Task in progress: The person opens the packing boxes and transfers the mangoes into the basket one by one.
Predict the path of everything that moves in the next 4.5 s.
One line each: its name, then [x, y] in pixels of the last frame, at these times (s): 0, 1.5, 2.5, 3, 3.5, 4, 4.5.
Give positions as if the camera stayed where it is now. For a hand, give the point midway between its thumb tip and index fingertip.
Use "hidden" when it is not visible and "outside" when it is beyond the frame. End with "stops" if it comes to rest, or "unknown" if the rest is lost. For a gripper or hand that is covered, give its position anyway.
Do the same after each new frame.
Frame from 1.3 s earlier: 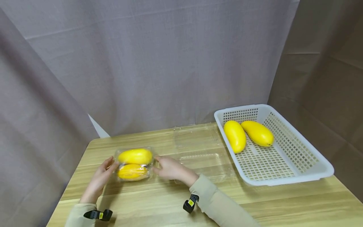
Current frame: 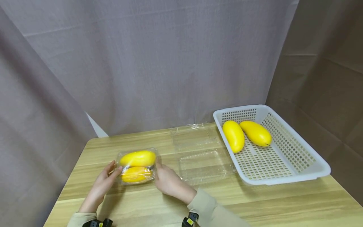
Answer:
left hand: [125, 163] [129, 162] [129, 164] [133, 165] [131, 165] [127, 151] [126, 136]
right hand: [164, 165] [163, 177] stops

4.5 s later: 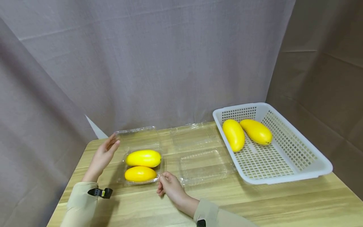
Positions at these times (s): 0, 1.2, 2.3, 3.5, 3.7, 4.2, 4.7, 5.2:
left hand: [125, 137] [132, 151] [131, 158] stops
right hand: [165, 178] [166, 179] [167, 178] [150, 156] [150, 158] stops

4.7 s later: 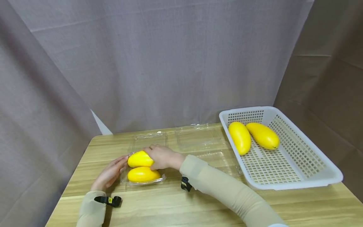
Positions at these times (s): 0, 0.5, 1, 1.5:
long yellow mango: [144, 159] [144, 157] [149, 148] [172, 133]
right hand: [154, 158] [152, 156] [158, 147] [177, 133]

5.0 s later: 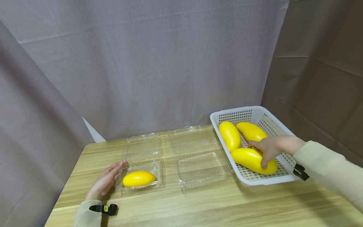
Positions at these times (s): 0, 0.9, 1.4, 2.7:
right hand: [260, 158] [253, 157] [253, 156] [237, 133]

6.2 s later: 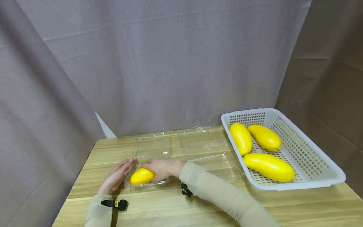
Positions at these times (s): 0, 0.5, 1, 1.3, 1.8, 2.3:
orange-yellow mango: [146, 176] [147, 169] [153, 157] [153, 155] [166, 143] [199, 128]
right hand: [152, 175] [154, 168] [160, 157] [161, 153] [174, 142] [206, 127]

